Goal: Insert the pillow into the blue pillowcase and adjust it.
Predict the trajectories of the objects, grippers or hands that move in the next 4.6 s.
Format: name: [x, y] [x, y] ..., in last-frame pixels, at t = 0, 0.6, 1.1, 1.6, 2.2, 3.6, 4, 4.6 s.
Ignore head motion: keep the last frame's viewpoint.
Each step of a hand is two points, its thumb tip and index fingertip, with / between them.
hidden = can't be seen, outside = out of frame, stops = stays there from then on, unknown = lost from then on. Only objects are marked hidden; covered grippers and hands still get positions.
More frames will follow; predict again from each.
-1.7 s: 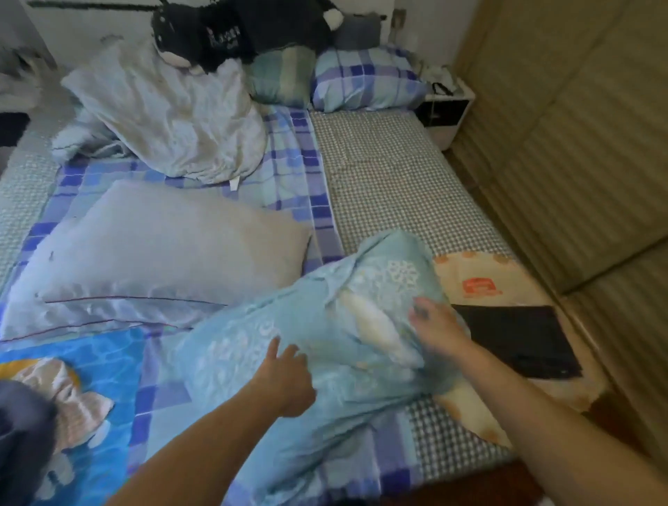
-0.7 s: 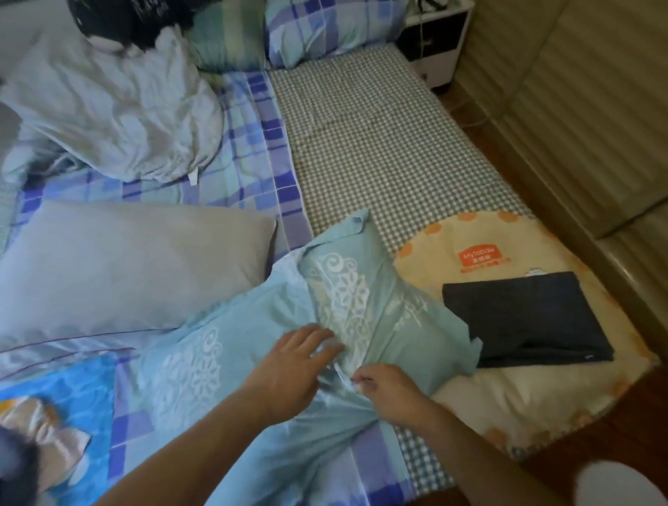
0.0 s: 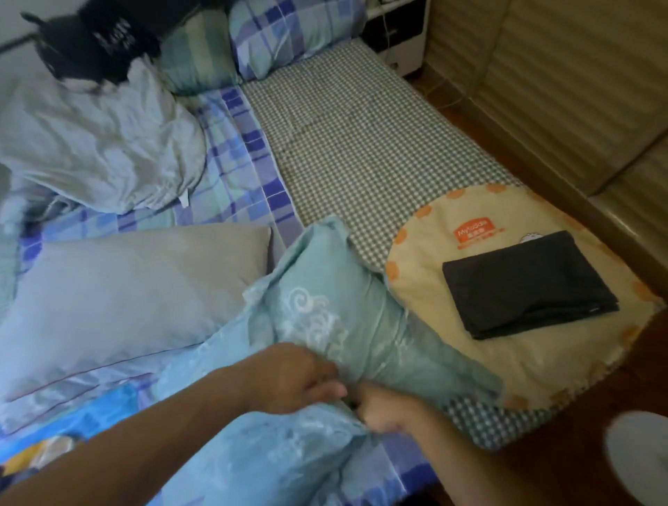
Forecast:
pillow in light blue pillowcase: [297, 381] [301, 374] [294, 379] [301, 357] [335, 348] [336, 365] [333, 359] [316, 359]
left hand: [339, 383]/[328, 385] [296, 331]/[305, 326] [267, 342]/[266, 346] [310, 314]/[304, 305] [390, 295]/[377, 273] [343, 290]/[350, 282] [319, 279]/[336, 275] [304, 311]/[310, 314]
right hand: [347, 418]/[340, 424] [343, 408]/[355, 393] [354, 423]/[373, 435] [391, 361]/[408, 369] [474, 325]/[480, 339] [379, 353]/[378, 350] [389, 377]/[385, 372] [396, 407]/[380, 420]

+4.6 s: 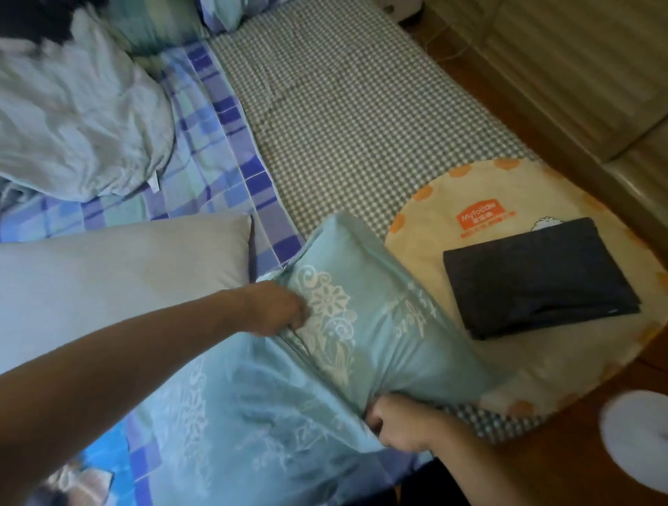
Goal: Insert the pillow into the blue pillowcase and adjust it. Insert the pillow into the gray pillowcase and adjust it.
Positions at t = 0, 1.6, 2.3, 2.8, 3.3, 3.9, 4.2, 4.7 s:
pillow in light blue pillowcase: [303, 376] [314, 371] [243, 451] [297, 407] [306, 410] outside stops
white pillow with red piping: [104, 282] [104, 282] [104, 282] [104, 282] [104, 282] [96, 316] [54, 306] [173, 463]
left hand: [285, 326]/[293, 327] [250, 491]/[263, 472] outside [268, 438]/[255, 409] [177, 480]/[172, 463] [147, 456]/[126, 443] [125, 456]/[120, 449] outside
right hand: [392, 433]/[374, 450] [403, 386]/[394, 389] [297, 149]/[305, 179] [285, 390]/[274, 353] [351, 345]/[361, 319] [185, 296]/[227, 299] [104, 252]/[136, 243] [309, 363]/[356, 355]

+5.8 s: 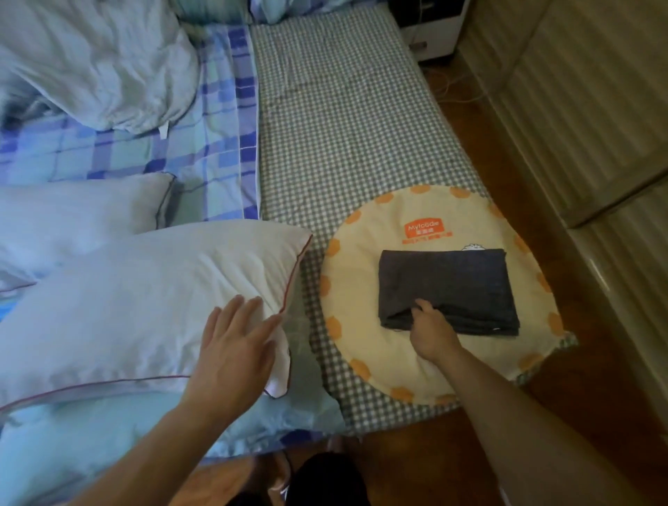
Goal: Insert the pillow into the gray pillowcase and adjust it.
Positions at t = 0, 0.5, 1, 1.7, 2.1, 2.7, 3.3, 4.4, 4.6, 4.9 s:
white pillow with red piping: [146, 313] outside stops
dark gray zippered pillowcase: [447, 290] [483, 273] outside [170, 303] [149, 326] [106, 348] [96, 350] [119, 309] [127, 301] [156, 290]
left hand: [266, 347]/[275, 319] [292, 333]/[284, 304] outside outside outside outside outside [46, 376]/[43, 379] [52, 390]/[34, 393] [28, 411]/[38, 398]
right hand: [418, 321]/[411, 313] [503, 219]/[483, 212] unknown

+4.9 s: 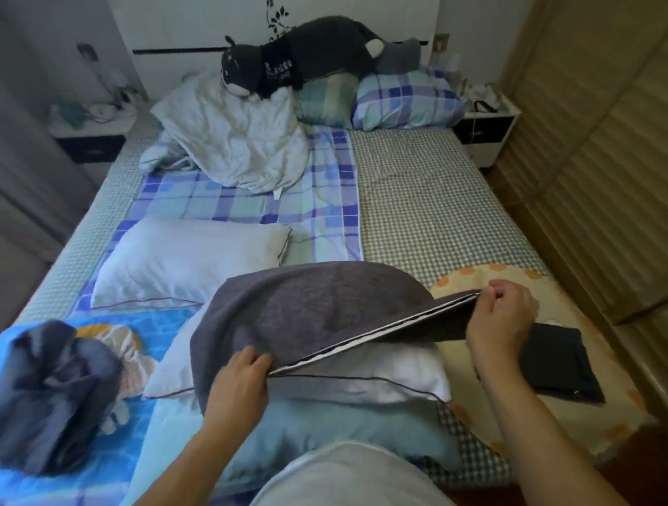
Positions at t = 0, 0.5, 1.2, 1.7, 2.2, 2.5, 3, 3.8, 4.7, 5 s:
white pillow with red piping: [324, 376] [324, 376] [324, 376] [324, 376] [324, 376] [266, 348] [274, 339] [265, 355] [172, 442] [172, 442]
dark gray zippered pillowcase: [318, 313] [326, 311] [289, 337] [293, 338] [292, 313] [318, 161] [291, 295] [276, 251] [244, 290] [230, 354]
left hand: [258, 387]/[267, 377] [260, 352]/[241, 360] [244, 380]/[259, 384] [214, 407]/[223, 375] [208, 361]/[211, 339] [187, 358]/[181, 340] [180, 361]/[185, 355] [196, 281]/[177, 271] [157, 324]/[180, 318] [133, 383]/[128, 365]
right hand: [489, 290]/[487, 288] [303, 352]/[293, 322] [281, 416]/[289, 397] [380, 366]/[413, 369] [440, 223]/[427, 217] outside [288, 389]/[291, 327] [309, 273]/[310, 266] [192, 385]/[187, 353] [295, 418]/[286, 402]

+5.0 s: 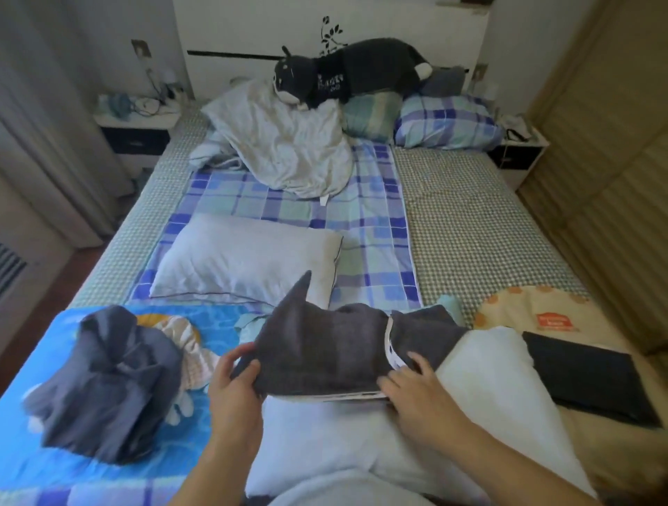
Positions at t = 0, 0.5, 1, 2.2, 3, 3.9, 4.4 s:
dark gray zippered pillowcase: [344, 349] [395, 221] [392, 375] [407, 333] [297, 197] [337, 195] [329, 220]
left hand: [260, 370]/[259, 351] [235, 186]/[232, 170] [272, 411]/[264, 410] [317, 248]/[328, 255] [299, 118]/[283, 95] [314, 69]/[330, 59] [302, 104]/[298, 120]
right hand: [404, 417]/[392, 401] [571, 220]/[569, 206] [450, 410]/[442, 382] [391, 272]/[376, 252] [437, 57]/[432, 73] [384, 92]/[360, 88] [344, 113]/[343, 107]

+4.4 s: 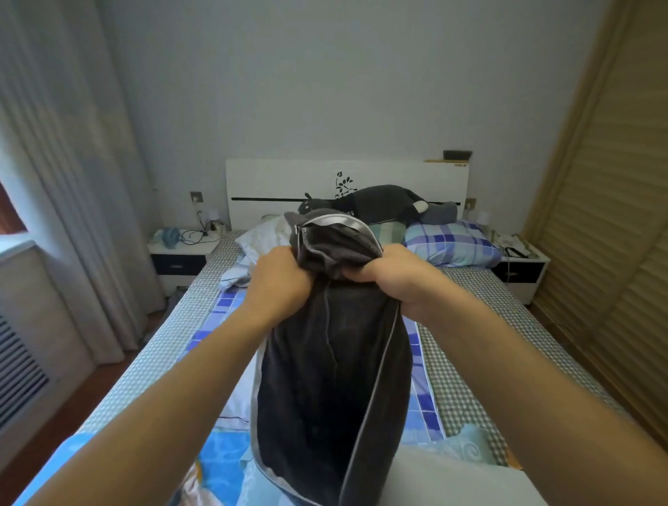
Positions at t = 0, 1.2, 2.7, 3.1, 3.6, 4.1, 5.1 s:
white pillow with red piping: [444, 480] outside outside outside outside outside outside
dark gray zippered pillowcase: [332, 355] [241, 400] [304, 427] [309, 430] [319, 446] [315, 444] [354, 465]
left hand: [312, 267]/[310, 275] [237, 413]/[231, 411] [334, 424]/[327, 409] [332, 419]/[320, 399] [337, 440]/[337, 418] [324, 436]/[338, 416] [365, 446]/[383, 419]
right hand: [342, 275]/[341, 270] [278, 412]/[305, 386] [383, 423]/[353, 417] [361, 430]/[354, 422] [376, 432]/[365, 429] [370, 427]/[360, 423] [382, 440]/[368, 429]

